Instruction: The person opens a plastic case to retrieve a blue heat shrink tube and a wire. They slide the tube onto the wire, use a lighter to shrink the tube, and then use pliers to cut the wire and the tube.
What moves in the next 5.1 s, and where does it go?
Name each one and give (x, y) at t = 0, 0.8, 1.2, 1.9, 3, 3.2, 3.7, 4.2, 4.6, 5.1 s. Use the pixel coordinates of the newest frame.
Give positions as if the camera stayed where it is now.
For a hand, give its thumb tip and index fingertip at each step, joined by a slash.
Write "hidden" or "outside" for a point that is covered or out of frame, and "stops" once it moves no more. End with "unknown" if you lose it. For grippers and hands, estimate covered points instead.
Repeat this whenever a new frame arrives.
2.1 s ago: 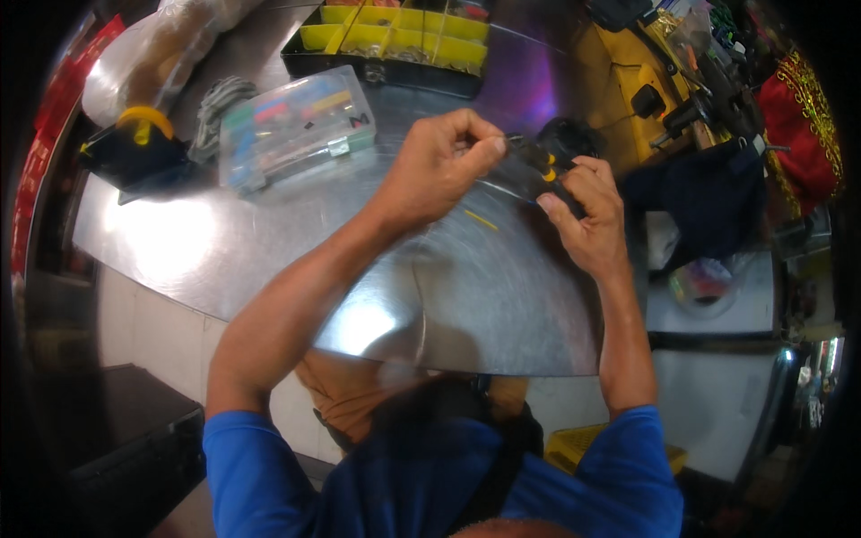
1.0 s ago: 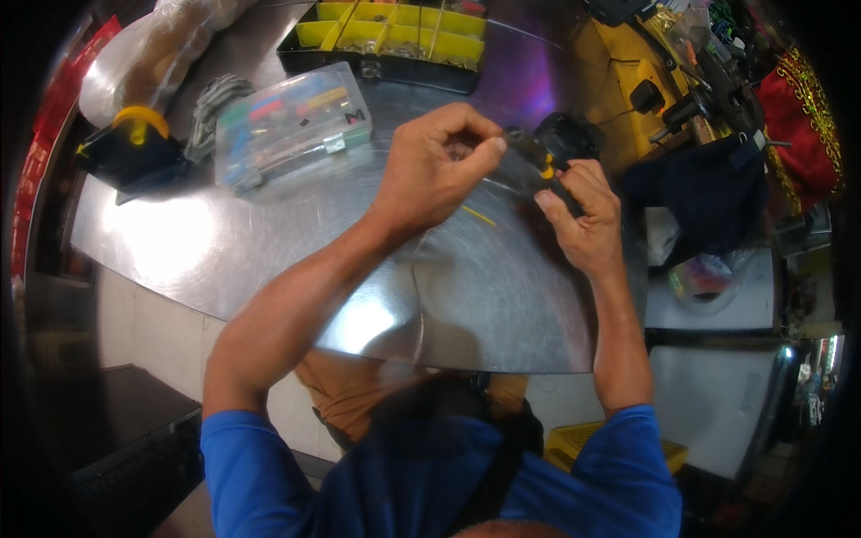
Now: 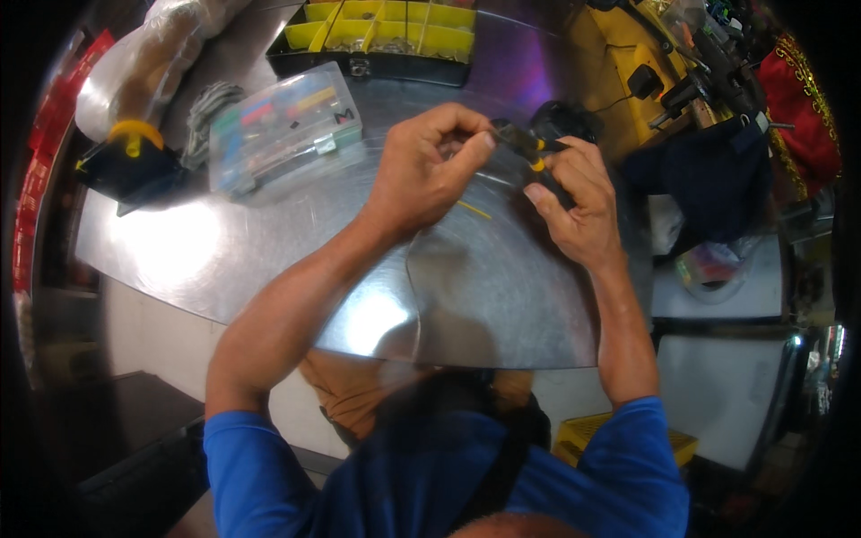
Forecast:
right hand: (521, 189)/(544, 183) (523, 192)/(548, 186) (530, 189)/(558, 200) (525, 190)/(549, 190) (522, 193)/(548, 189) (523, 198)/(550, 198) (521, 200)/(550, 200) (522, 200)/(548, 199) (522, 196)/(546, 188) (522, 194)/(550, 192)

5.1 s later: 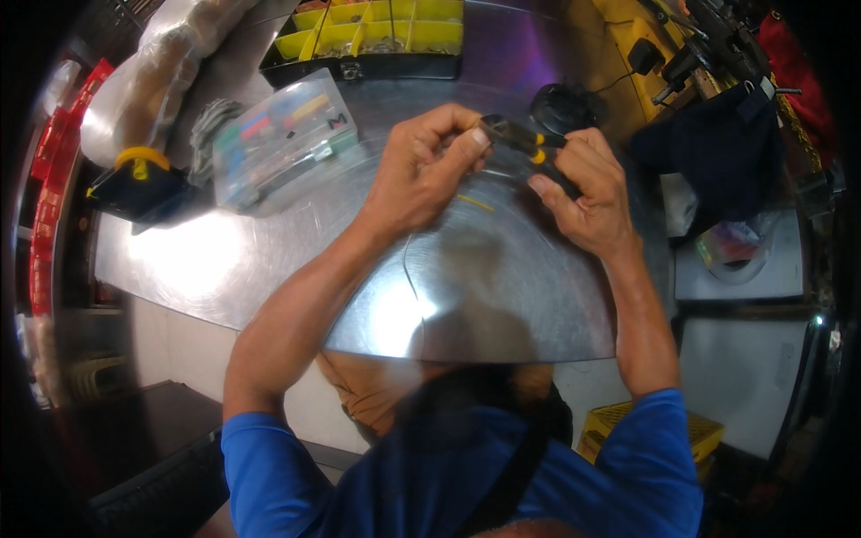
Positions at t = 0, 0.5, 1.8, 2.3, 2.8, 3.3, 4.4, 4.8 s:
black and yellow pliers: (538, 149) (515, 147) (548, 121) (532, 208) (527, 202) stops
thin gray wire: (404, 256) (401, 253) (424, 262) (416, 245) (424, 261) (418, 286) (397, 250) (403, 264)
yellow heat shrink tube: (475, 203) (475, 203) (475, 203) (475, 203) (475, 203) (475, 203) (487, 174) (537, 142)
left hand: (485, 134)/(490, 144) (474, 129)/(459, 148) (509, 147)/(455, 169) (473, 133)/(466, 141) (472, 128)/(482, 125) (451, 124)/(460, 119) (465, 112)/(462, 100) (490, 141)/(489, 127)
right hand: (524, 183)/(553, 178) (515, 170)/(542, 176) (545, 136)/(555, 162) (543, 227)/(563, 220) (482, 523)/(442, 531) outside (497, 178)/(498, 170) (544, 148)/(533, 125)

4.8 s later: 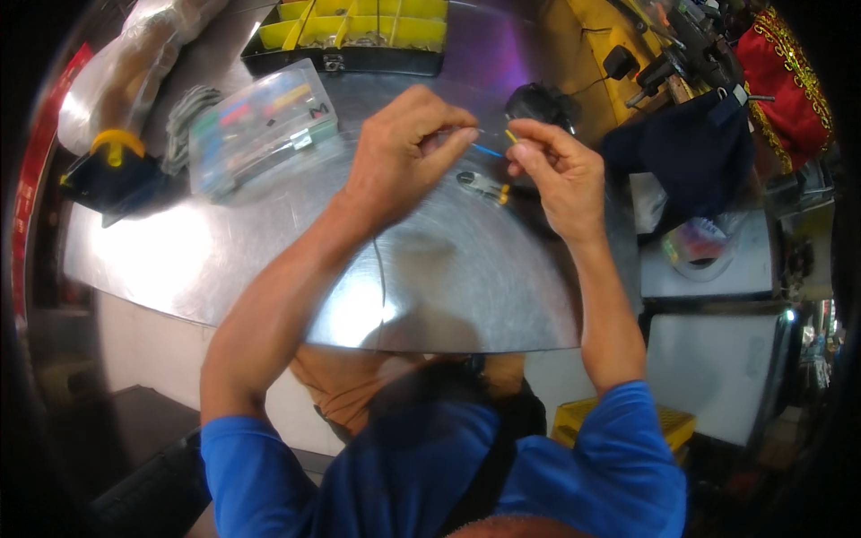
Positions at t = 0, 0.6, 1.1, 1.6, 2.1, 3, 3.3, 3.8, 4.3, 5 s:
yellow heat shrink tube: (513, 137) hidden hidden hidden (520, 142) (517, 155) stops
left hand: (468, 135)/(467, 121) (479, 157)/(478, 144) (483, 157)/(481, 146) (467, 134)/(462, 127) (473, 148)/(470, 145) (488, 160)/(485, 151) (486, 159)/(484, 153) stops
right hand: (519, 143)/(509, 122) (502, 161)/(507, 151) (507, 153)/(510, 155) (535, 141)/(533, 146) (522, 147)/(518, 139) (527, 158)/(519, 149) stops

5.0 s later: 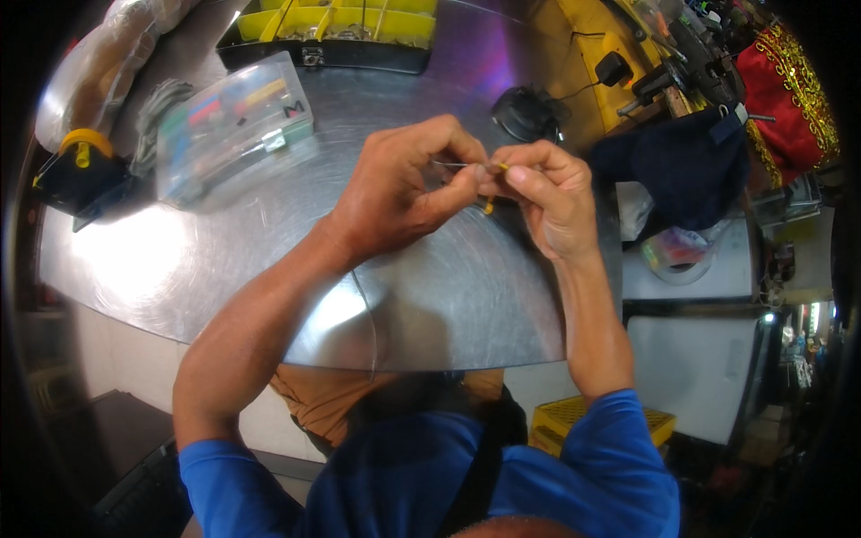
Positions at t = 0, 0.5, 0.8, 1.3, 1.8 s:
right hand: (513, 167)/(504, 159) (505, 171)/(498, 164) (506, 169)/(496, 168) (507, 161)/(493, 171) (489, 184)/(494, 157)

